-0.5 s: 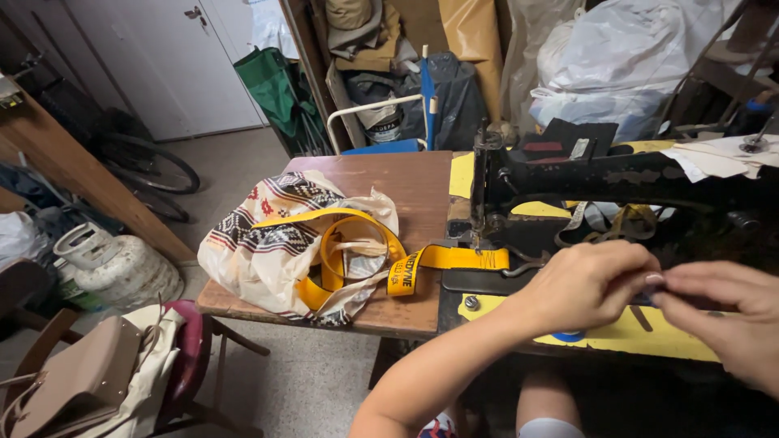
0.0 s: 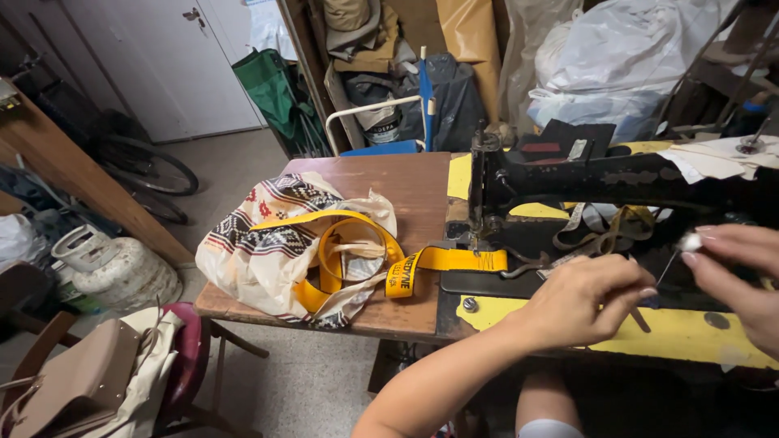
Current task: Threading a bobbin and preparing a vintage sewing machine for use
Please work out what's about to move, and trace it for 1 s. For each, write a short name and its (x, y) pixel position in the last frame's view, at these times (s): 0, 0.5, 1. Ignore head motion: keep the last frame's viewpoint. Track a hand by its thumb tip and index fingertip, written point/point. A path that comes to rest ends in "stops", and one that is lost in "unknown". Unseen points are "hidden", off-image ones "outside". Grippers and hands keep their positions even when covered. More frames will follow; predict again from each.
small bobbin with white thread: (690, 242) (663, 253) (654, 253)
left hand: (649, 294)/(651, 289) (648, 286)/(654, 280) (639, 273)/(645, 269)
right hand: (690, 262)/(698, 241) (671, 274)/(671, 258) (673, 283)/(658, 254)

